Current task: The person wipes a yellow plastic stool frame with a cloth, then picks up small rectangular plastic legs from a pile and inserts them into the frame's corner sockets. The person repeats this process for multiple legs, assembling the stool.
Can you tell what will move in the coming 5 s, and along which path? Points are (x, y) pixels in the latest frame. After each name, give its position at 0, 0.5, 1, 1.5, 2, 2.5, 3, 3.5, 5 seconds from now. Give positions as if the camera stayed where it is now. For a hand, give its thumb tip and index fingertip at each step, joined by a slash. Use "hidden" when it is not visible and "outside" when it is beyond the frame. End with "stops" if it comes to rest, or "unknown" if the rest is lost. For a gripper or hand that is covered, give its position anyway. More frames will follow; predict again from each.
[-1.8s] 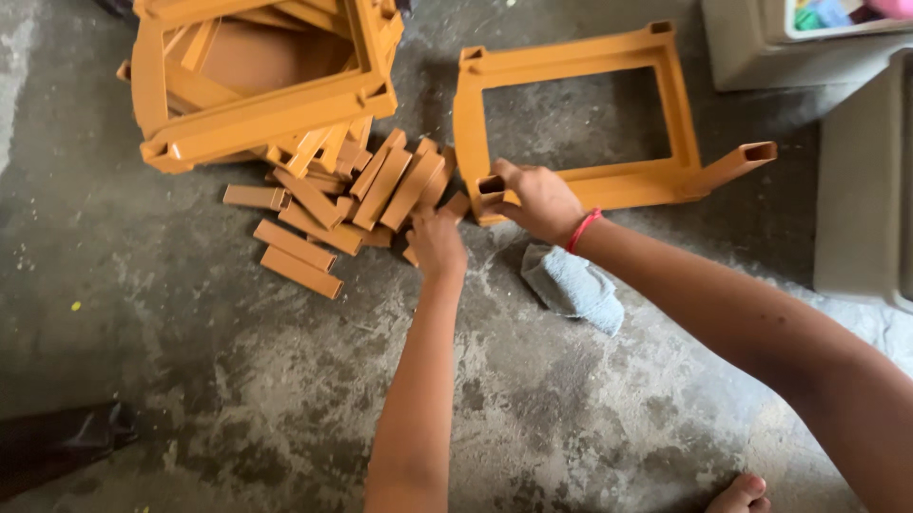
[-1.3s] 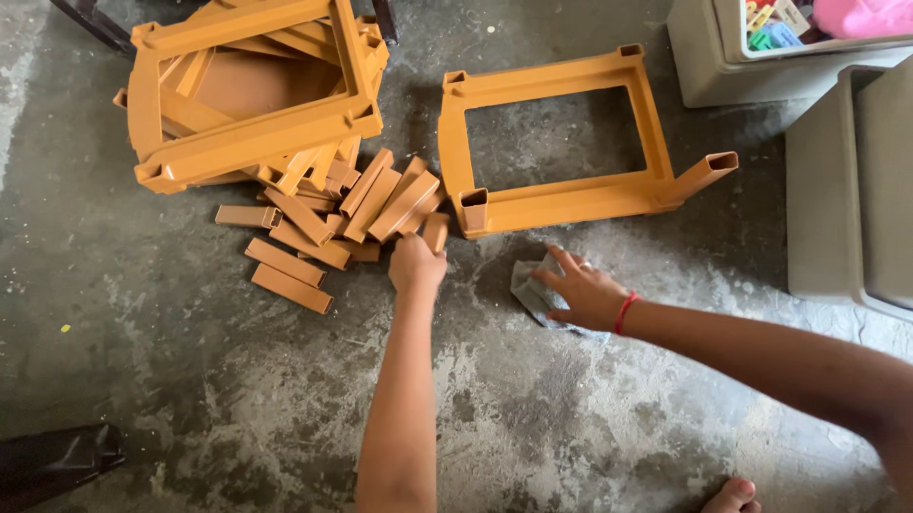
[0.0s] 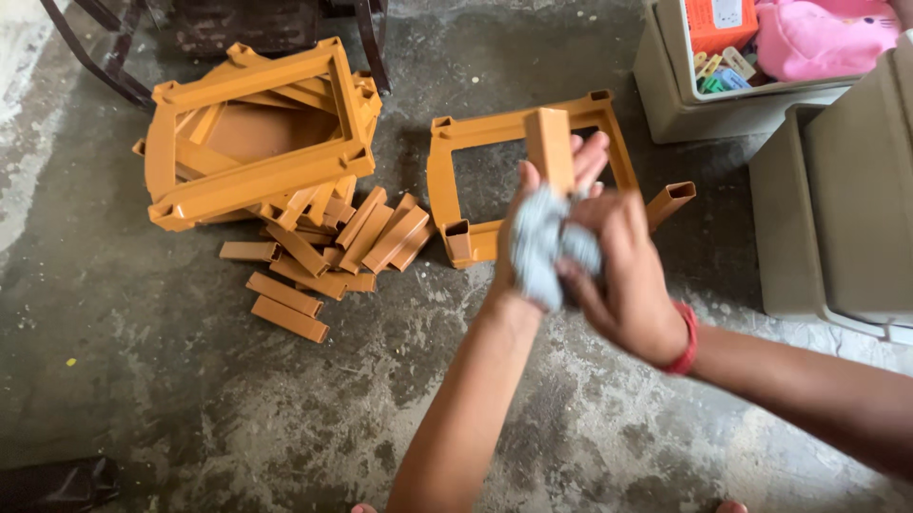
light blue cloth: (549, 245) (547, 248) (591, 251) (559, 152) (565, 167) (543, 266) (580, 302) stops
yellow plastic stool frame: (522, 178) (522, 178) (522, 178) (522, 178) (522, 178) (522, 178) (522, 178) (524, 177) (526, 228)
orange rectangular plastic leg: (552, 174) (542, 166) (511, 175) (547, 119) (543, 139) (528, 156) (569, 199) (626, 158) (606, 124)
left hand: (535, 167)/(584, 145) (519, 169)/(568, 140) (506, 146)/(522, 141) (554, 167)/(571, 145) (552, 175)/(574, 158) (512, 163)/(551, 157) (542, 197)/(562, 215) (522, 249)/(527, 215) (577, 325)/(546, 253)
right hand: (562, 233)/(576, 186) (559, 243)/(569, 192) (601, 225)/(603, 192) (566, 160)/(587, 129) (574, 178)/(593, 143) (553, 273)/(555, 242) (586, 184)/(572, 167) (629, 167)/(648, 129) (613, 129)/(618, 107)

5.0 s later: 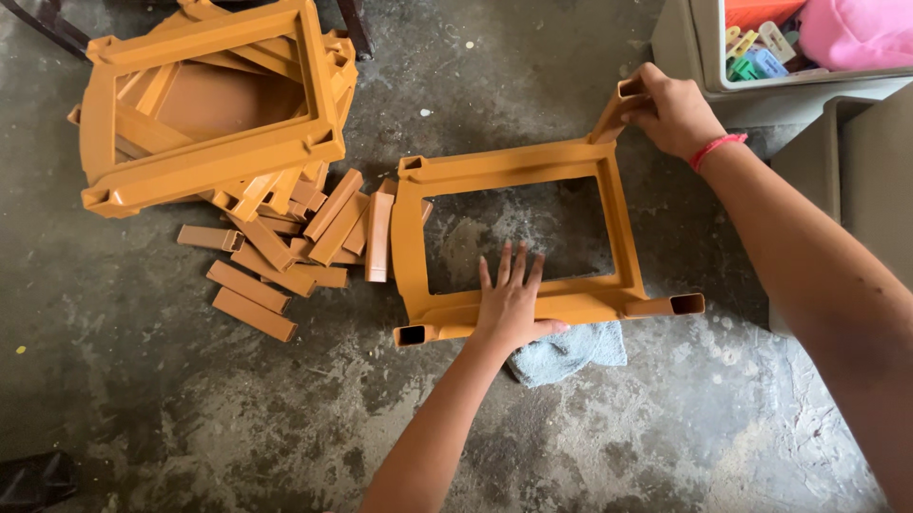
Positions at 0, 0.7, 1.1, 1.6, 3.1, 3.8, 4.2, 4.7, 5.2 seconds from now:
light blue cloth: (568, 352) (568, 352) (568, 352) (549, 365) (551, 287) (555, 252) (543, 339) (584, 279) (553, 238)
yellow plastic stool frame: (514, 238) (523, 244) (508, 267) stops
orange rectangular plastic leg: (378, 237) (378, 237) (378, 237) (382, 228) (604, 103) (532, 236) (529, 242) (538, 173) (553, 187)
left hand: (568, 334)/(540, 252) (566, 334)/(565, 266) (553, 305)/(550, 249) (397, 239)/(381, 208) (561, 229)/(583, 180) (466, 203)/(563, 135) (489, 210)/(562, 188) (536, 199)/(580, 159) (541, 205)/(585, 162)
right hand: (625, 114)/(633, 88) (652, 116)/(663, 70) (598, 264)/(598, 257) (568, 371)/(529, 335) (591, 245)/(591, 181) (588, 266)/(577, 210) (561, 361)/(543, 326) (614, 298)/(610, 256) (589, 268)/(605, 232)

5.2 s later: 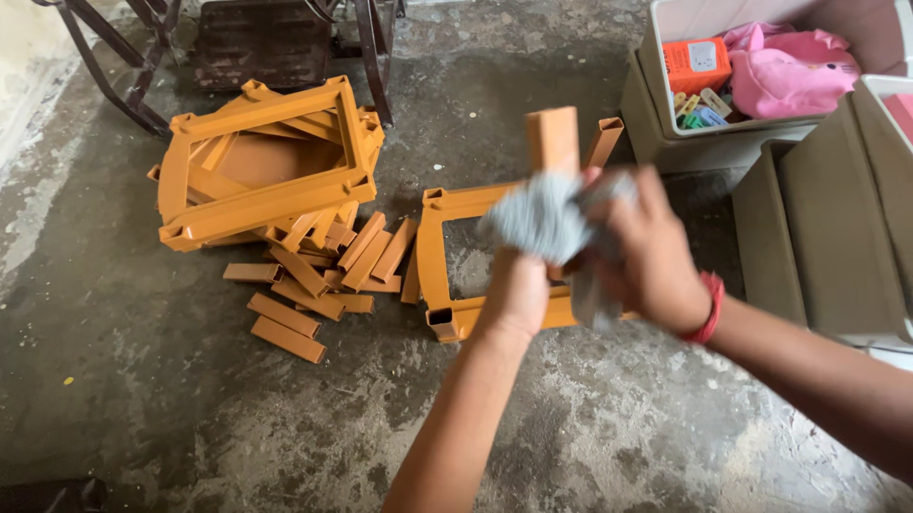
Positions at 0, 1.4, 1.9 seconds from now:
light blue cloth: (556, 225) (555, 403) (555, 403)
yellow plastic stool frame: (516, 256) (523, 270) (536, 262)
orange rectangular plastic leg: (555, 174) (491, 178) (460, 179)
left hand: (547, 193)/(576, 171) (462, 230)/(448, 209) (484, 257)/(460, 226)
right hand: (584, 241)/(593, 207) (490, 192)/(494, 184) (462, 187)/(464, 173)

